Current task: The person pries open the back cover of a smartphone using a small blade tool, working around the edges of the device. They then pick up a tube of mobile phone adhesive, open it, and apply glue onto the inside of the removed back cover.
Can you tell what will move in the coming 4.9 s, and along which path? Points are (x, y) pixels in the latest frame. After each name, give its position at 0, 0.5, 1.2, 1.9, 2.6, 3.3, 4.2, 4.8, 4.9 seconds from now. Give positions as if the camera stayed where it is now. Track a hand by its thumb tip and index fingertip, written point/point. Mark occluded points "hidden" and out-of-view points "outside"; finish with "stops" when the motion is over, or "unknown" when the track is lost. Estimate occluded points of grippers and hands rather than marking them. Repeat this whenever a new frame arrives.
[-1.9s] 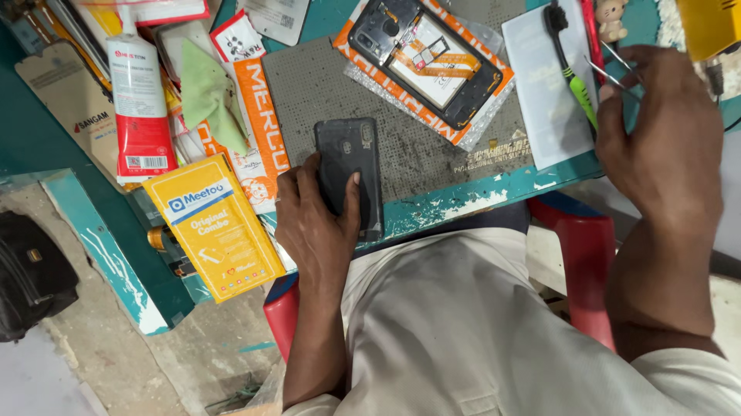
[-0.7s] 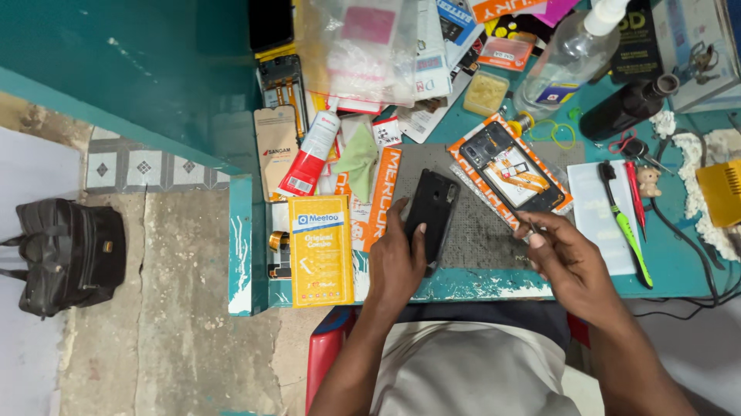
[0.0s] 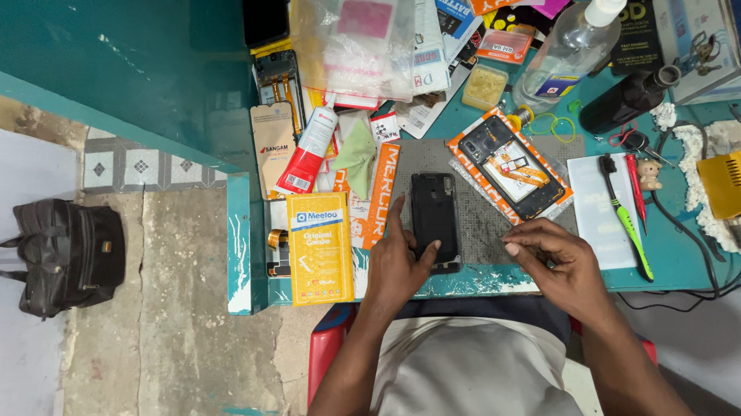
black phone back cover: (435, 222) (430, 226) (427, 226) (412, 239) (407, 254) (406, 263) stops
metal tweezers: (535, 250) (521, 251) (522, 257) (495, 276) (470, 294) (463, 307) stops
left hand: (435, 245)/(395, 195) (432, 250)/(416, 239) (433, 259)/(409, 226) (422, 267)/(413, 241) (419, 283)/(410, 257) (418, 292)/(409, 266) stops
right hand: (510, 249)/(505, 239) (517, 262)/(495, 235) (507, 261)/(501, 250) (489, 292)/(468, 271) (457, 308)/(443, 283) (454, 321)/(441, 294) (455, 322)/(442, 295) stops

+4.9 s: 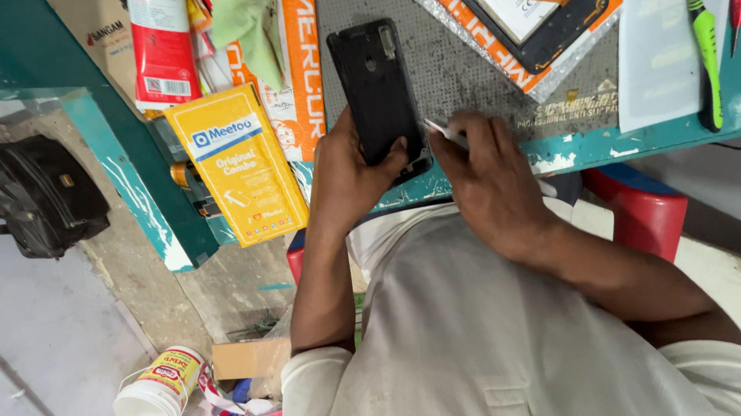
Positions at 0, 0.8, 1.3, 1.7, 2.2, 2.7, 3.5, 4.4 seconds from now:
black phone back cover: (377, 101) (375, 115) (372, 125) (372, 127) (371, 133) (370, 131) (379, 159) (381, 162)
metal tweezers: (471, 148) (459, 144) (448, 125) (444, 111) (443, 112) (456, 115) (450, 124) (454, 137)
left hand: (403, 142)/(385, 101) (395, 132)/(389, 129) (392, 148)/(387, 147) (389, 151)/(382, 149) (391, 157)/(384, 155) (391, 154)/(384, 144) (386, 141)/(334, 87) (388, 140)/(341, 93)
right hand: (459, 173)/(439, 137) (450, 169)/(427, 133) (439, 152)/(418, 120) (431, 134)/(408, 101) (430, 132)/(409, 99) (435, 133)/(420, 106) (436, 141)/(408, 119) (432, 145)/(406, 122)

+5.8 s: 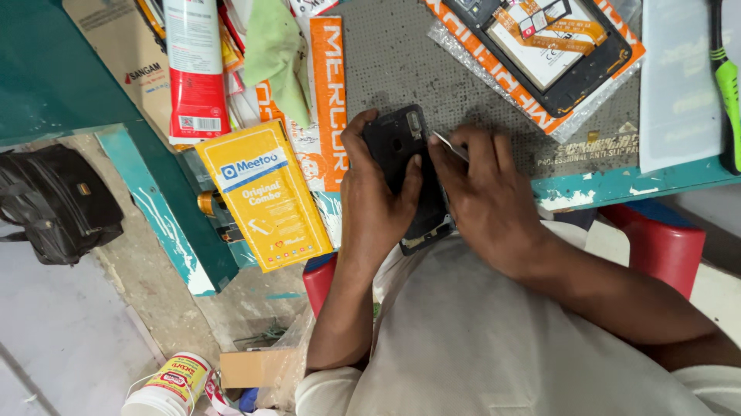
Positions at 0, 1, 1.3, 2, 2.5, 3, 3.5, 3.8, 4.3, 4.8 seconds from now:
black phone back cover: (408, 179) (407, 177) (408, 176) (397, 198) (423, 220) (422, 219) (427, 217) (406, 208) (383, 204) (387, 204)
metal tweezers: (477, 159) (465, 134) (469, 138) (468, 125) (494, 138) stops
left hand: (414, 156)/(366, 110) (413, 155)/(368, 109) (414, 155)/(367, 109) (401, 182)/(329, 140) (431, 205)/(351, 168) (434, 205)/(346, 165) (435, 203)/(344, 167) (412, 192)/(312, 171) (379, 188)/(283, 174) (394, 190)/(299, 181)
right hand: (452, 173)/(436, 136) (443, 152)/(429, 113) (443, 149)/(429, 113) (449, 143)/(434, 119) (443, 180)/(453, 165) (508, 124)/(527, 123) (477, 172)/(477, 168) (469, 206)/(479, 192) (496, 177)/(515, 178) (488, 189)/(503, 180)

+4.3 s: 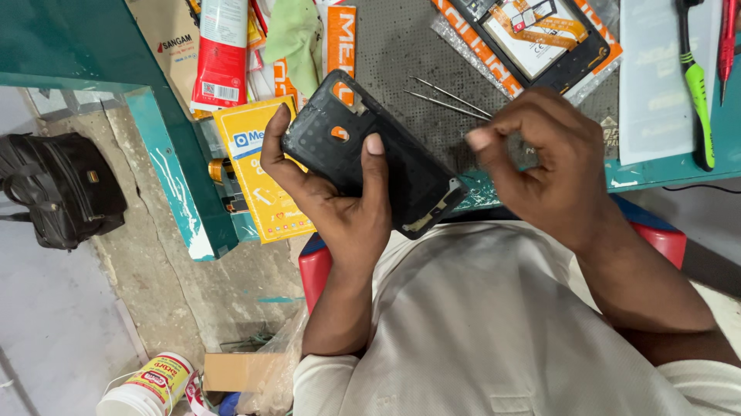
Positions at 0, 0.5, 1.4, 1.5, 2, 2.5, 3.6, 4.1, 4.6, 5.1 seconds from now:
black phone back cover: (374, 154) (378, 157) (367, 148) (363, 149) (348, 144) (332, 141) (394, 156) (393, 153) stops
metal tweezers: (480, 113) (480, 113) (480, 113) (480, 113) (480, 113) (480, 113) (473, 110) (460, 109) (446, 105) (447, 102)
left hand: (372, 139)/(288, 116) (385, 145)/(302, 123) (363, 135)/(276, 120) (356, 132)/(274, 117) (336, 130)/(253, 122) (309, 131)/(229, 132) (405, 159)/(346, 104) (405, 155)/(337, 92) stops
right hand: (474, 134)/(491, 137) (468, 152)/(482, 142) (466, 166)/(466, 158) (492, 150)/(499, 143) (448, 166)/(461, 168) (452, 184)/(457, 167) (466, 125)/(445, 99) (448, 124)/(421, 100) (436, 117)/(415, 92) (436, 111)/(415, 86)

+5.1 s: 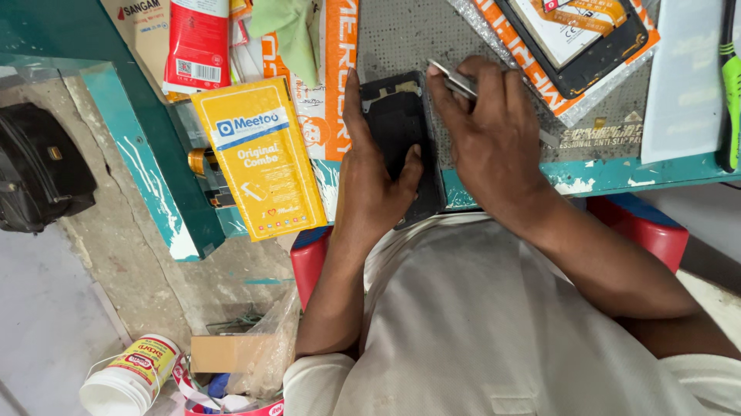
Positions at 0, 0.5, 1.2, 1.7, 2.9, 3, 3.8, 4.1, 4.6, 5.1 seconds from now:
black phone back cover: (401, 147) (401, 148) (402, 162) (427, 199) (435, 210) (438, 214) (390, 176) (374, 130) (389, 119) (397, 115)
metal tweezers: (477, 96) (478, 99) (502, 101) (515, 120) (515, 120) (515, 120) (515, 120) (514, 93) (514, 84) (494, 113)
left hand: (413, 150)/(339, 77) (414, 150)/(340, 79) (415, 170)/(339, 97) (434, 213)/(357, 135) (447, 231)/(388, 161) (445, 232)/(394, 159) (413, 187)/(287, 114) (394, 133)/(272, 85) (402, 117)/(314, 65) (409, 113)/(326, 56)
right hand: (456, 102)/(434, 73) (458, 106)/(435, 74) (471, 119)/(453, 83) (459, 123)/(461, 114) (485, 153)/(488, 134) (491, 159)/(497, 142) (514, 88)/(539, 102) (480, 98)/(500, 70) (492, 103)/(469, 75) (470, 131)/(437, 112)

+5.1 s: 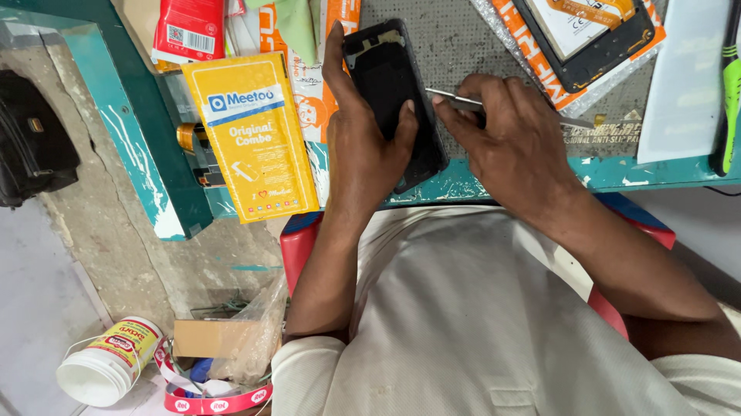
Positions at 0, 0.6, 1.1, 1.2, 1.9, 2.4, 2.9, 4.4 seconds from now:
metal tweezers: (492, 105) (493, 104) (493, 102) (493, 97) (501, 117) (493, 89) (493, 94) (499, 86)
right hand: (466, 124)/(434, 103) (458, 122)/(433, 95) (460, 121)/(436, 89) (460, 119)/(438, 87) (460, 129)/(437, 95) (453, 105)/(432, 66) (455, 103)/(431, 66) (460, 91)/(441, 54)

